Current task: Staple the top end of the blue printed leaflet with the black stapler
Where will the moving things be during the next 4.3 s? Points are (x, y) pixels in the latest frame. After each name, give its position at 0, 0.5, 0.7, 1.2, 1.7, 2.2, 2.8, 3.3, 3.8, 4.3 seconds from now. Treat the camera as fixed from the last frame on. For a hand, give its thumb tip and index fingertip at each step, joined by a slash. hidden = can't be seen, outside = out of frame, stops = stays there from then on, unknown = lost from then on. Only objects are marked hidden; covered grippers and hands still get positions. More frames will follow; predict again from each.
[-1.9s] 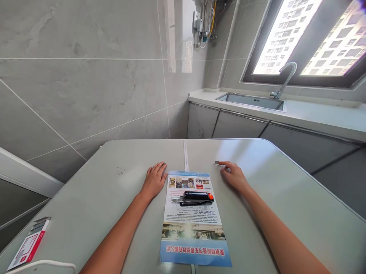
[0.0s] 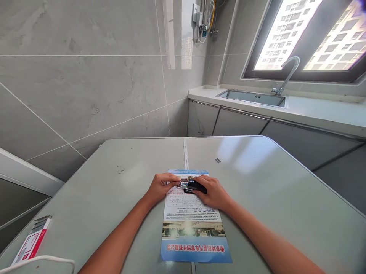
black stapler: (197, 186) (198, 185) (198, 185) (198, 185) (198, 190) (194, 201) (215, 170) (222, 175) (218, 174) (214, 174)
left hand: (180, 183)/(182, 181) (180, 183)/(182, 183) (182, 186)/(182, 186) (181, 188)/(183, 187) (181, 196)/(188, 194) (186, 206)/(183, 192) (180, 187)/(180, 176) (179, 189)/(180, 175) (182, 195)/(182, 179) (182, 196)/(183, 180)
right hand: (194, 190)/(193, 185) (195, 190)/(192, 184) (195, 190)/(192, 184) (195, 190)/(193, 185) (195, 194)/(193, 189) (193, 203)/(189, 199) (212, 172)/(212, 166) (217, 179)/(215, 173) (213, 177)/(208, 171) (212, 176)/(204, 169)

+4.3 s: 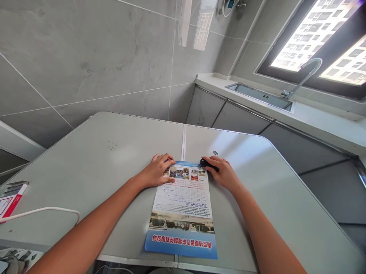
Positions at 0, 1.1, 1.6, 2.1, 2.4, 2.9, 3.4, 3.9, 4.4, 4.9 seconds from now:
blue printed leaflet: (184, 205) (184, 205) (184, 205) (184, 205) (184, 205) (183, 204) (203, 204) (220, 205) stops
black stapler: (210, 164) (209, 165) (210, 164) (217, 163) (212, 157) (180, 182) (198, 182) (215, 183) stops
left hand: (174, 181)/(178, 166) (174, 181)/(177, 165) (174, 181)/(177, 166) (173, 177)/(176, 163) (174, 177)/(176, 163) (164, 153)/(166, 154) (166, 157)/(167, 158) stops
right hand: (208, 166)/(201, 159) (207, 166)/(200, 161) (207, 169)/(200, 165) (221, 167)/(220, 166) (215, 162)/(216, 161) (183, 188)/(184, 182) (204, 190)/(200, 182) (221, 192)/(211, 180) (223, 162)/(221, 160) (223, 165)/(222, 166)

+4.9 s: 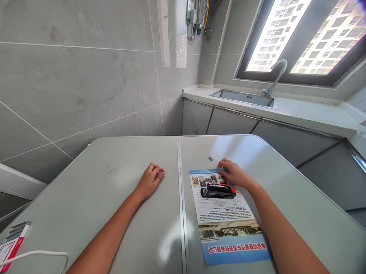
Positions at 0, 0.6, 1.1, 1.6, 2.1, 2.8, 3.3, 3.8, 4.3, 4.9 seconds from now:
blue printed leaflet: (225, 213) (217, 220) (213, 219) (184, 223) (170, 222) (164, 219) stops
black stapler: (218, 191) (208, 199) (203, 200) (181, 199) (162, 194) stops
left hand: (163, 172)/(165, 173) (167, 176)/(169, 176) (177, 187)/(176, 179) (161, 178)/(162, 172) (158, 176)/(158, 177) (159, 174)/(158, 177) (158, 174)/(158, 176) (158, 174)/(158, 177) (151, 176)/(151, 179) (148, 174)/(149, 174)
right hand: (220, 171)/(219, 171) (203, 173)/(203, 174) (204, 177)/(202, 172) (193, 191)/(180, 191) (195, 178)/(190, 176) (193, 174)/(192, 172) (196, 173)/(194, 174) (190, 176)/(186, 176) (176, 174)/(172, 173) (206, 159)/(205, 154)

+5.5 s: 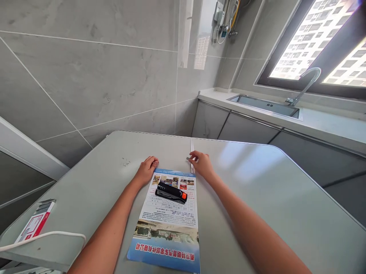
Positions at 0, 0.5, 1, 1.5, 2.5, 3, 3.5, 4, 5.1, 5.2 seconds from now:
blue printed leaflet: (170, 215) (170, 215) (170, 215) (170, 215) (177, 213) (196, 216) (200, 217) stops
black stapler: (172, 193) (172, 193) (172, 193) (172, 193) (172, 193) (191, 193) (194, 192) (195, 189) stops
small strip of staples: (189, 158) (167, 156) stops
left hand: (158, 161)/(158, 165) (159, 163)/(160, 166) (160, 165)/(161, 168) (170, 172)/(171, 172) (170, 171)/(171, 171) (176, 180)/(178, 182) (182, 196)/(179, 189) (183, 199)/(181, 188) (182, 194)/(179, 189) (181, 194)/(180, 188)
right hand: (191, 160)/(189, 156) (168, 155)/(170, 153) (242, 172)/(240, 172) (217, 182)/(214, 183) (200, 192)/(196, 195) (216, 195)/(210, 196) (210, 186)/(208, 185) (203, 193)/(201, 187) (209, 184)/(208, 186) (200, 194)/(198, 178)

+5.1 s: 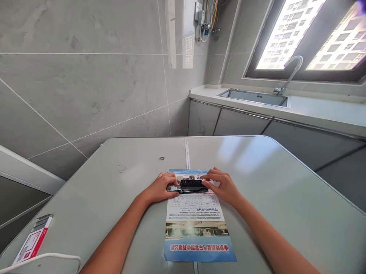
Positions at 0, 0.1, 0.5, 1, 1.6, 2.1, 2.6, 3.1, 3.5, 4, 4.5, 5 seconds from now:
black stapler: (193, 186) (193, 187) (198, 181) (194, 184) (201, 185) (196, 193) stops
small strip of staples: hidden hidden hidden (174, 177) hidden hidden hidden hidden hidden (218, 162) stops
left hand: (178, 195)/(175, 189) (178, 195)/(176, 189) (170, 171)/(176, 166) (172, 177)/(180, 173) (166, 171)/(167, 166) (175, 175)/(176, 174) (183, 199)/(185, 192) (166, 180)/(178, 173) (163, 169)/(163, 161) (162, 169)/(164, 161) (161, 169)/(165, 170) (164, 168)/(167, 167)
right hand: (203, 182)/(202, 184) (195, 192)/(192, 177) (204, 184)/(197, 179) (202, 188)/(190, 187) (201, 189)/(200, 182) (197, 199)/(195, 188) (190, 198)/(183, 197) (199, 189)/(193, 189) (223, 169)/(222, 172) (224, 166)/(218, 162) (216, 172)/(209, 171) (206, 180)/(199, 179)

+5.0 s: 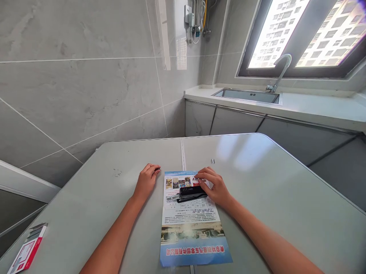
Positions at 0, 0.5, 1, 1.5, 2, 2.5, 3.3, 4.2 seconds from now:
black stapler: (192, 193) (193, 187) (194, 189) (199, 186) (193, 194) (224, 168) (217, 174) (216, 177)
left hand: (159, 170)/(162, 169) (175, 187)/(178, 185) (178, 193)/(180, 192) (173, 189)/(177, 189) (182, 194)/(180, 189) (177, 184)/(178, 177) (177, 187)/(180, 180) (177, 188)/(180, 180)
right hand: (200, 180)/(194, 179) (192, 192)/(188, 183) (192, 193)/(188, 183) (195, 190)/(193, 180) (189, 198)/(187, 189) (222, 171)/(221, 163) (211, 176)/(205, 169) (209, 183)/(203, 172)

